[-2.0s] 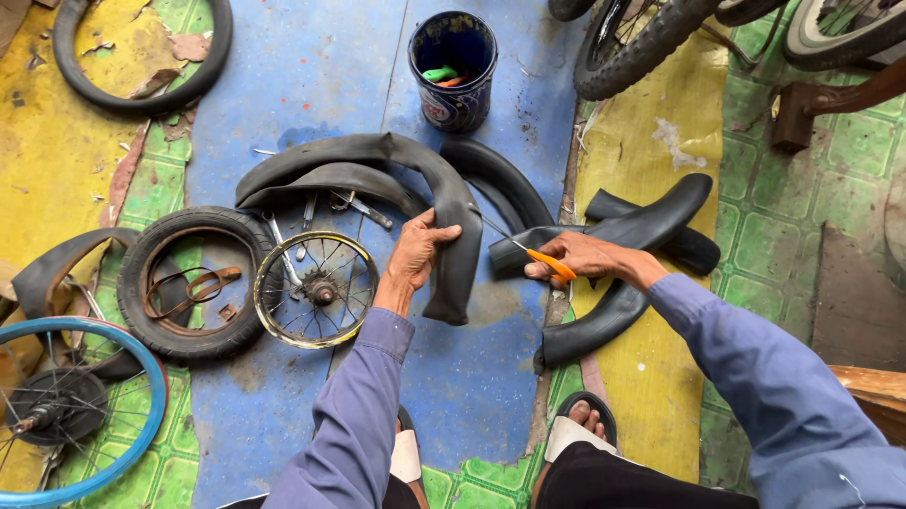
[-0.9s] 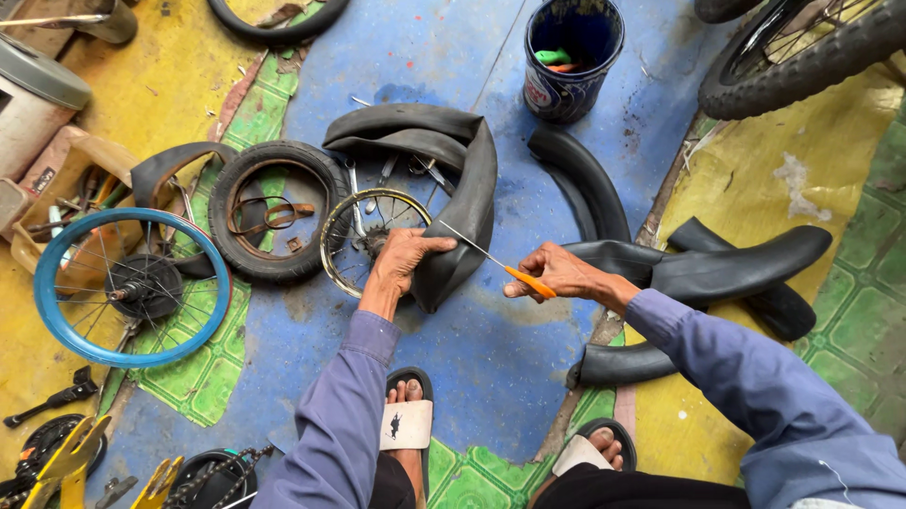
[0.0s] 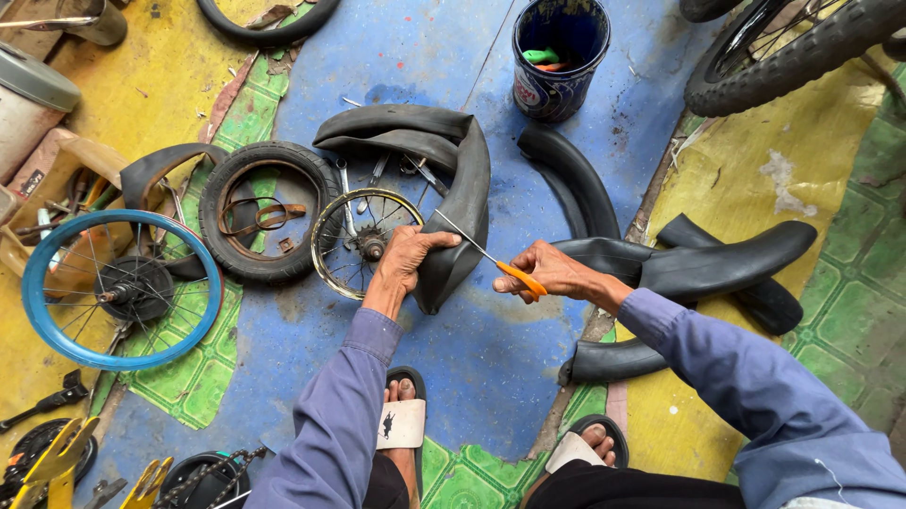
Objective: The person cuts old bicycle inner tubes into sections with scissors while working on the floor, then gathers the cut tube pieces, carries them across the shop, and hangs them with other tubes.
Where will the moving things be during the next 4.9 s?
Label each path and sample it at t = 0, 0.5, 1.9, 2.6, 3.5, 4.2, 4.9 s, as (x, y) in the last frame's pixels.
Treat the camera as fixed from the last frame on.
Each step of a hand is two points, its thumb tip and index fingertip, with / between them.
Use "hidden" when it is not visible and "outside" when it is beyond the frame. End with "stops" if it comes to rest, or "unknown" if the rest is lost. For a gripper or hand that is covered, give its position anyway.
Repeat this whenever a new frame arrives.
orange-handled scissors: (503, 266) (506, 265) (501, 260) (529, 266) (616, 261) (621, 261) (589, 260)
black inner tube length: (462, 163) (465, 162) (464, 160) (463, 162) (475, 177) (497, 198) (495, 191)
left hand: (454, 241)/(449, 238) (454, 238)/(455, 238) (466, 256)/(467, 253) (512, 287)/(505, 279) (522, 215)/(504, 216) (532, 197)/(545, 173) (516, 226)/(520, 224)
right hand: (496, 287)/(522, 297) (500, 287)/(525, 294) (495, 287)/(527, 281) (525, 284)/(537, 288) (600, 284)/(630, 292) (618, 290)/(629, 294) (586, 286)/(609, 296)

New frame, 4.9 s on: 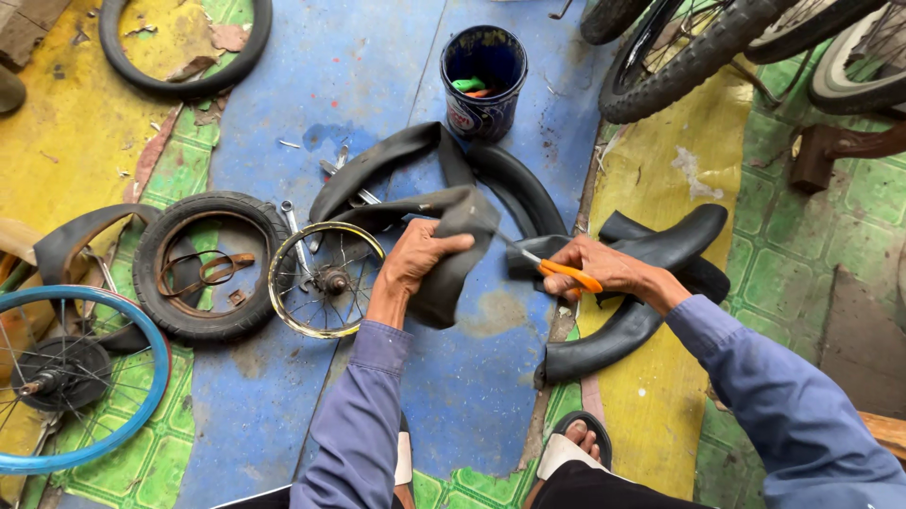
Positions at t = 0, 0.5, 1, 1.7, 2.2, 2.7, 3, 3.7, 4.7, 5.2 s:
orange-handled scissors: (544, 264) (514, 274) (513, 276) (507, 286) (506, 288) (504, 288) (506, 289) (503, 286) (571, 195) (547, 240)
black inner tube length: (446, 212) (443, 213) (447, 216) (443, 218) (446, 220) (445, 220) (447, 223) (447, 226) (397, 211) (389, 216)
patched black tube section: hidden hidden hidden hidden hidden hidden hidden hidden (548, 285) (623, 315)
left hand: (471, 243)/(475, 240) (463, 254)/(460, 245) (466, 259)/(466, 248) (457, 262)/(460, 258) (461, 266)/(464, 262) (466, 272)/(467, 268) (472, 278)/(474, 277) (465, 269)/(473, 268) (551, 258)/(549, 251) (389, 241)/(391, 223)
right hand: (545, 289)/(567, 295) (520, 299)/(548, 301) (510, 298)/(539, 307) (508, 300)/(531, 320) (507, 307)/(531, 319) (502, 310)/(526, 319) (504, 313)/(531, 321) (501, 310)/(532, 314) (565, 220)/(567, 221) (521, 250)/(555, 249)

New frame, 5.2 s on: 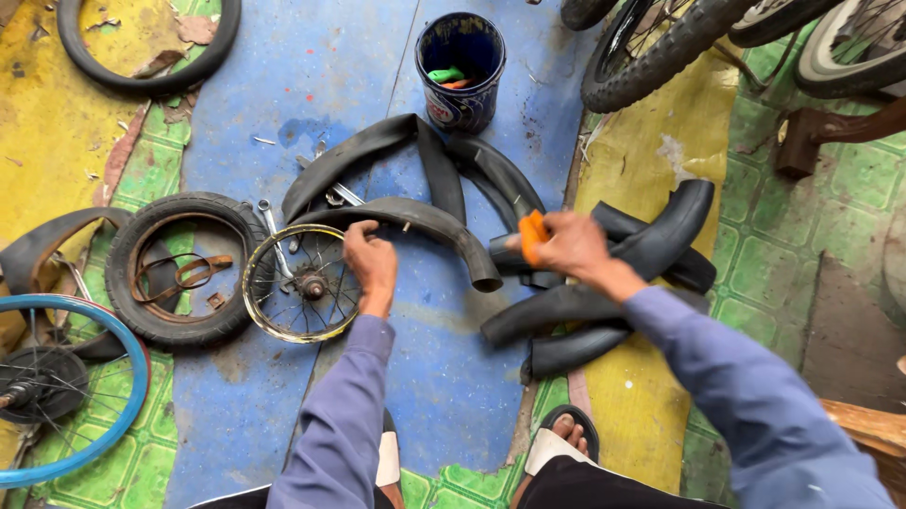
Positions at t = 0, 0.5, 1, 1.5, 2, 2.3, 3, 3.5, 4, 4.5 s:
orange-handled scissors: (532, 233) (533, 207) (693, 128) (526, 314) (510, 290) (502, 288) (503, 298) stops
black inner tube length: (371, 212) (403, 228) (449, 231) (439, 239) (443, 252) (442, 258) (446, 265) (450, 270) (453, 278) (454, 283)
left hand: (373, 237)/(374, 219) (380, 246)/(358, 198) (459, 219)/(449, 223) (434, 208)/(440, 219) (451, 239)/(459, 232) (456, 251)/(460, 247) (460, 256)/(463, 256) (465, 262)/(471, 256) (474, 273)/(478, 266) (475, 268)/(479, 266)
right hand: (505, 244)/(541, 242) (532, 249)/(542, 241) (683, 173)/(703, 161) (531, 326)/(549, 350) (511, 303)/(521, 327) (501, 300)/(520, 329) (497, 316)/(524, 333) (496, 315)/(519, 333) (497, 315)/(513, 334) (491, 311)/(507, 329)

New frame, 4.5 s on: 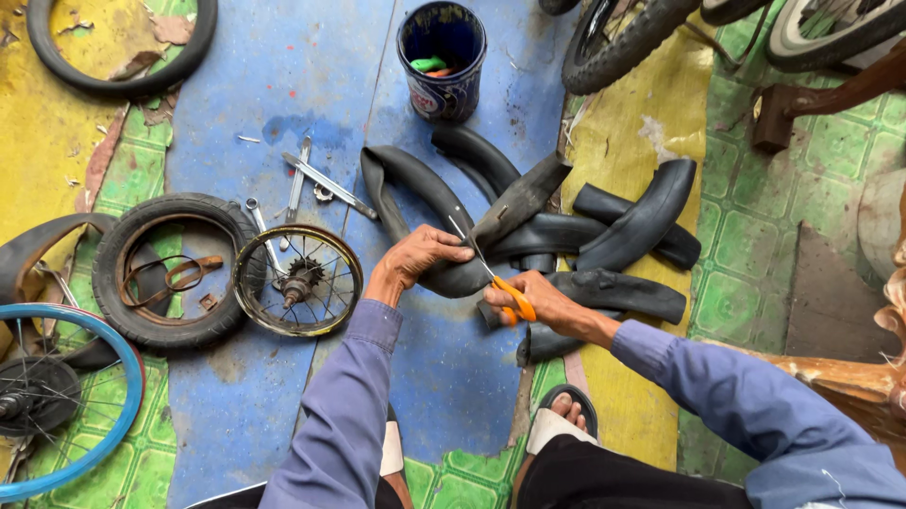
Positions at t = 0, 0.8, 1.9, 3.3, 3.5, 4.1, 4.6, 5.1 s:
orange-handled scissors: (495, 281) (496, 289) (517, 266) (517, 302) (515, 309) (510, 307) (509, 306) (512, 299)
black inner tube length: (447, 271) (442, 287) (451, 276) (480, 252) (477, 257) stops
left hand: (467, 256)/(471, 254) (469, 280)/(474, 274) (424, 283)/(430, 235) (477, 265)/(468, 243) (473, 276)/(471, 265) (471, 277)/(468, 266) (471, 276)/(467, 268) (479, 272)/(480, 260)
right hand: (485, 296)/(502, 314) (488, 304)/(503, 318) (520, 296)/(529, 290) (511, 320)/(526, 329) (510, 329)/(529, 337) (503, 327)/(528, 340) (499, 325)/(522, 340) (501, 311)/(521, 332)

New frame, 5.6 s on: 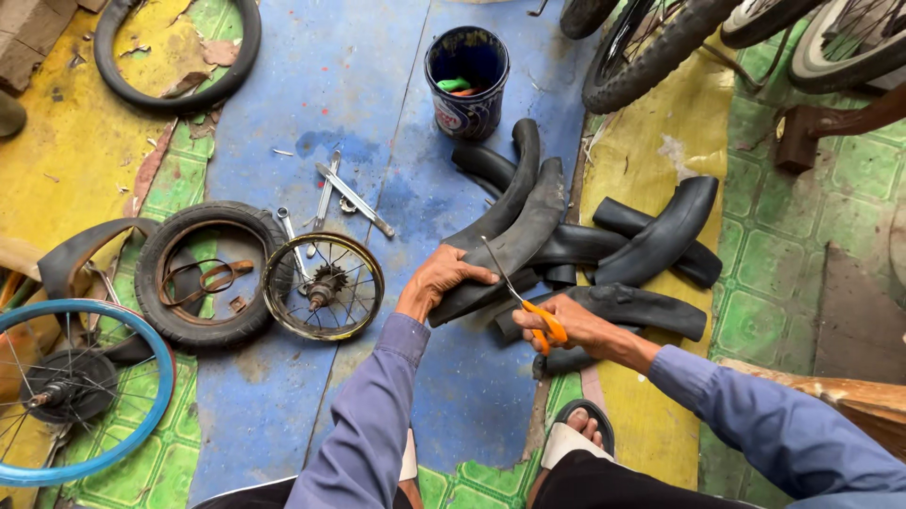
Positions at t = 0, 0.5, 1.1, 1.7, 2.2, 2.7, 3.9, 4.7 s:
orange-handled scissors: (525, 304) (525, 308) (522, 311) (527, 311) (530, 307) (529, 310) (390, 295) (351, 363)
black inner tube length: (491, 269) (488, 272) (486, 276) (492, 290) (487, 302) (477, 308) (469, 405) (431, 336)
left hand: (492, 281)/(491, 270) (492, 282)/(492, 276) (488, 281)/(488, 277) (501, 294)/(501, 287) (501, 280)/(502, 280) (499, 287)/(500, 286) (495, 314)/(493, 294) (445, 285)/(437, 269)
right hand: (518, 316)/(538, 342) (515, 329)/(541, 346) (513, 330)/(540, 348) (516, 329)/(539, 348) (518, 321)/(536, 340) (520, 330)/(545, 343) (404, 314)/(400, 300) (600, 238)/(592, 229)

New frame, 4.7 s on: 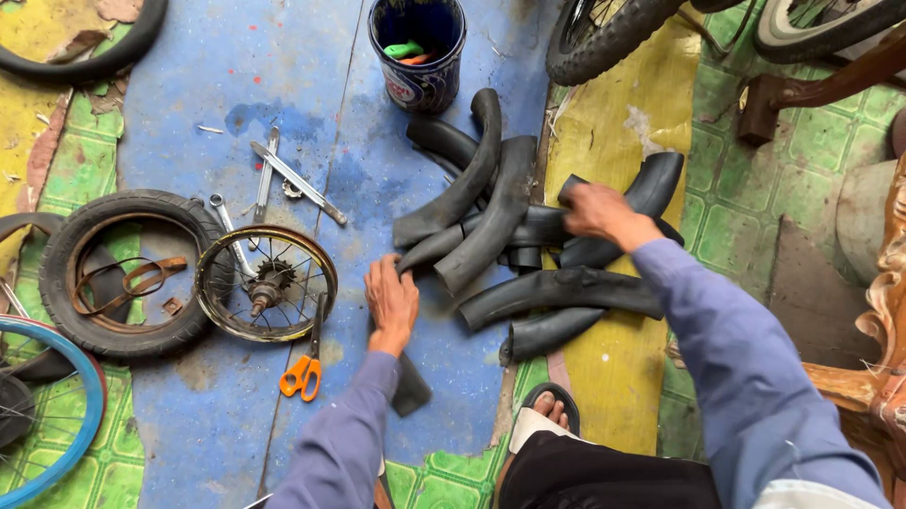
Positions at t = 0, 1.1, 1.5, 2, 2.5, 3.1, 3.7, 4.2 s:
black inner tube length: (405, 311) (405, 311) (405, 311) (405, 311) (405, 311) (405, 311) (408, 271) (416, 249)
smooth black tube section: (549, 225) (395, 249) (318, 302) (313, 309) (330, 318) (448, 265) (526, 298) (532, 292)
left hand: (407, 269)/(398, 252) (319, 244)/(327, 184) (267, 307)/(268, 302) (241, 323)/(243, 313) (258, 335)/(263, 327) (370, 307)/(372, 298) (427, 287)/(385, 253) (421, 253)/(411, 243)
right hand: (565, 216)/(557, 206) (411, 223)/(406, 206) (348, 282)/(354, 269) (341, 271)/(351, 269) (361, 284)/(365, 279) (488, 229)/(477, 221) (575, 269)/(566, 261) (624, 267)/(614, 238)

